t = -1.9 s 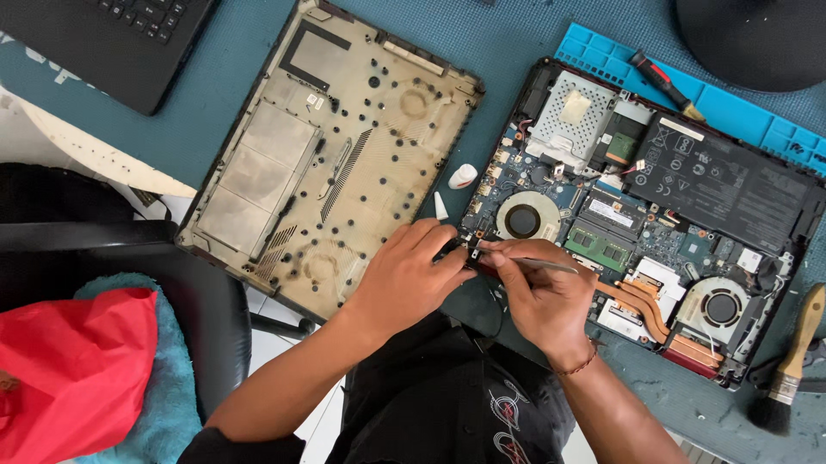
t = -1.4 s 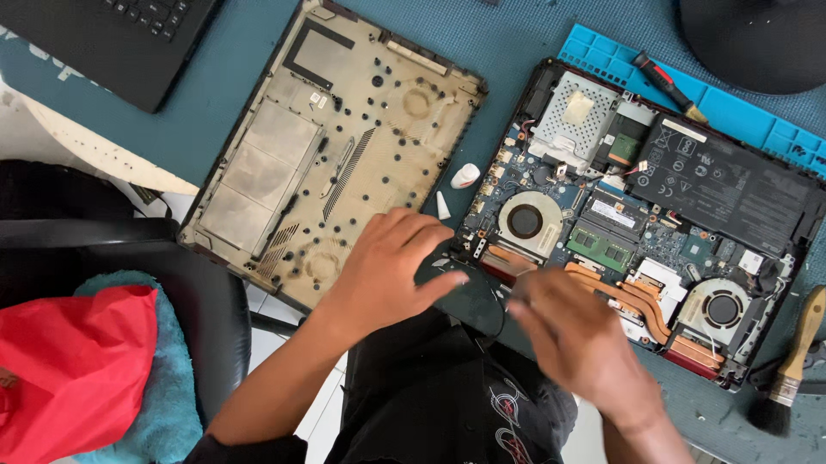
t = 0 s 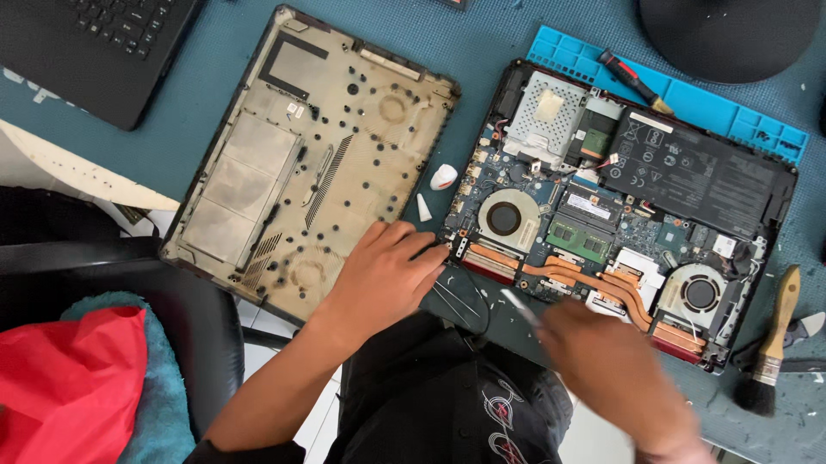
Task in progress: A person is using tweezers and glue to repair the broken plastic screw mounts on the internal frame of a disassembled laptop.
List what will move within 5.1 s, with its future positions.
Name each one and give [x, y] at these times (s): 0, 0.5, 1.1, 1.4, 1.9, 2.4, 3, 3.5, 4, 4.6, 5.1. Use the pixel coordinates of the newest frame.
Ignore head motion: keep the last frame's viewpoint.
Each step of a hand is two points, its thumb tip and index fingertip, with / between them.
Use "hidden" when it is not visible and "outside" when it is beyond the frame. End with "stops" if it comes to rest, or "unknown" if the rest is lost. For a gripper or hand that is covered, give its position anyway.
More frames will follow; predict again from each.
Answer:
silver craft knife: [529, 314] [518, 273] [506, 281] [502, 282] [501, 285] [496, 292] [499, 296] stops
right hand: [543, 335]/[553, 338] [499, 261]/[500, 253] [472, 258]/[476, 263] [470, 258]/[475, 265] [468, 260]/[478, 267] [468, 265]/[473, 271] [475, 266]/[477, 275] [470, 269]/[479, 276] stops

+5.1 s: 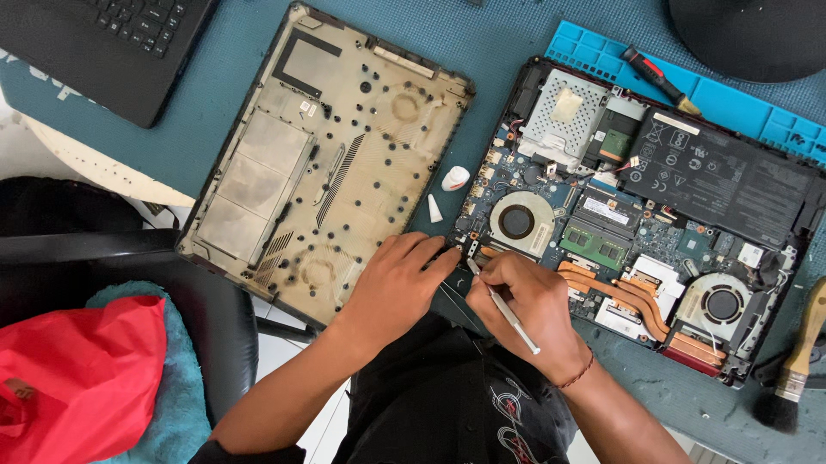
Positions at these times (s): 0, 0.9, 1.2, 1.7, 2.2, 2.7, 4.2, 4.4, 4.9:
silver craft knife: [505, 308] [569, 284] [557, 298] [549, 290] [535, 283] [522, 288] [510, 305] [516, 307] [508, 305]
left hand: [443, 262]/[463, 248] [461, 272]/[469, 247] [467, 277]/[473, 275] [466, 269]/[464, 272] [459, 280]/[447, 243] [455, 271]/[455, 255] [449, 262]/[456, 256] stops
right hand: [479, 274]/[488, 283] [522, 270]/[505, 259] [490, 295]/[492, 282] [483, 279]/[490, 269] [479, 258]/[488, 252] [476, 255]/[485, 253] [471, 265]/[479, 267] stops

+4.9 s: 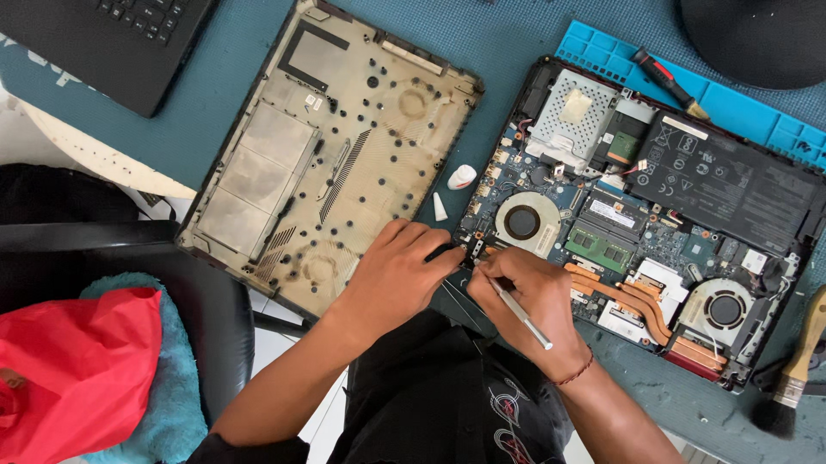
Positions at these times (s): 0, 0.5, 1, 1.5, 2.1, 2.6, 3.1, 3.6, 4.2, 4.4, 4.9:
metal tweezers: [461, 300] [461, 300] [461, 300] [461, 300] [465, 302] [471, 302] [499, 254] [506, 250] [513, 246] stops
silver craft knife: [514, 305] [509, 310] [514, 308] [565, 313] [534, 327] [547, 324] [512, 317] stops
left hand: [453, 262]/[459, 256] [452, 262]/[457, 258] [455, 263]/[461, 257] [453, 271]/[455, 246] [431, 284]/[436, 284] [455, 291]/[458, 278] [475, 261]/[487, 246] [455, 254]/[461, 231] [459, 260]/[452, 250] [459, 263]/[453, 253] [457, 267]/[455, 253]
right hand: [471, 268]/[479, 265] [477, 268]/[484, 278] [478, 268]/[485, 278] [504, 276]/[498, 278] [554, 354]/[583, 354] [563, 347]/[595, 353] [504, 263]/[538, 233] [526, 240]/[537, 223] [494, 246]/[504, 233] [497, 242]/[501, 230] [495, 246]/[497, 235]

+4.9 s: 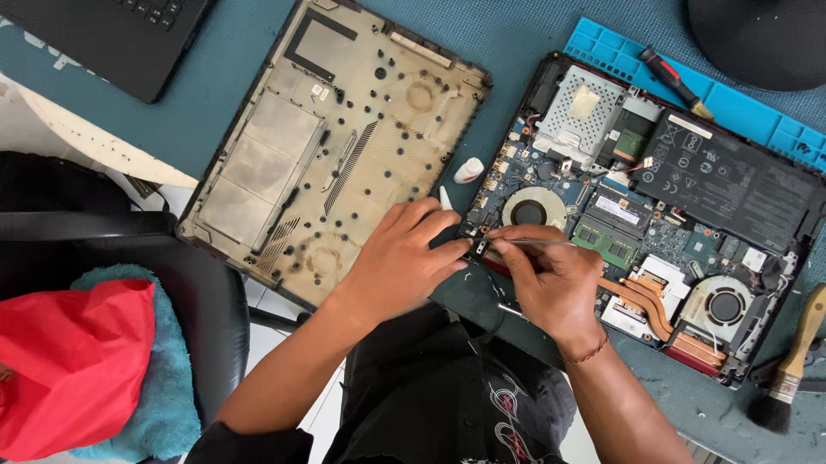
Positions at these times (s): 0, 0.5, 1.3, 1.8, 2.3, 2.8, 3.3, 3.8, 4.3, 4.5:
metal tweezers: [532, 241] [535, 241] [552, 236] [542, 242] [526, 269] [528, 262] [528, 260] [534, 251] [530, 238] [533, 237]
left hand: [464, 261]/[462, 246] [470, 268]/[464, 246] [471, 247]/[472, 234] [438, 249]/[437, 251] [457, 270]/[460, 243] [463, 262]/[463, 239] [463, 263]/[461, 237] [463, 266]/[459, 237] [461, 259]/[457, 250] [464, 256]/[461, 247]
right hand: [504, 239]/[507, 228] [499, 239]/[507, 225] [523, 238]/[532, 234] [508, 245]/[523, 235] [486, 252]/[491, 248] [486, 251]/[496, 249] [487, 250]/[496, 248] [504, 244]/[511, 241] [506, 236]/[513, 231] [507, 238]/[515, 231]

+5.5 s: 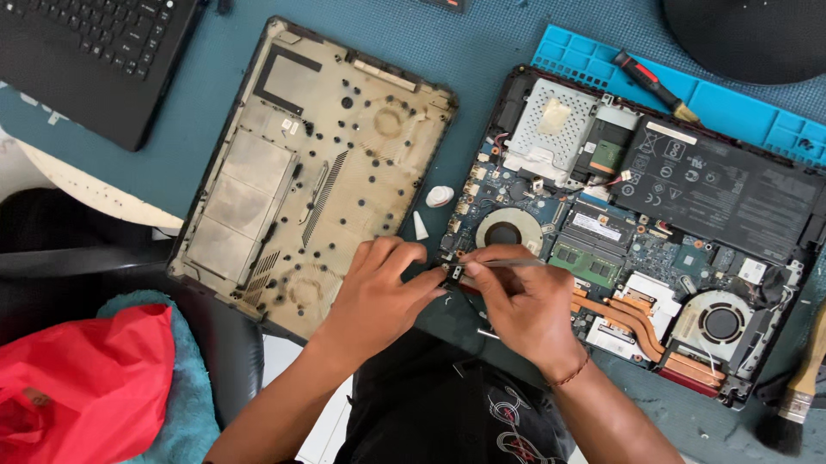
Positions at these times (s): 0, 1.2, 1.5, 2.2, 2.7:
metal tweezers: [503, 263] [503, 262] [532, 262] [497, 335] [511, 322]
small white scrap: hidden hidden [414, 287] [417, 286] [435, 316]
left hand: [440, 284]/[439, 278] [435, 292]/[435, 281] [404, 275]/[416, 259] [407, 290]/[407, 293] [425, 318]/[429, 314]
right hand: [470, 263]/[472, 257] [475, 263]/[479, 257] [503, 266]/[506, 257] [463, 332]/[466, 323] [486, 323]/[488, 310]

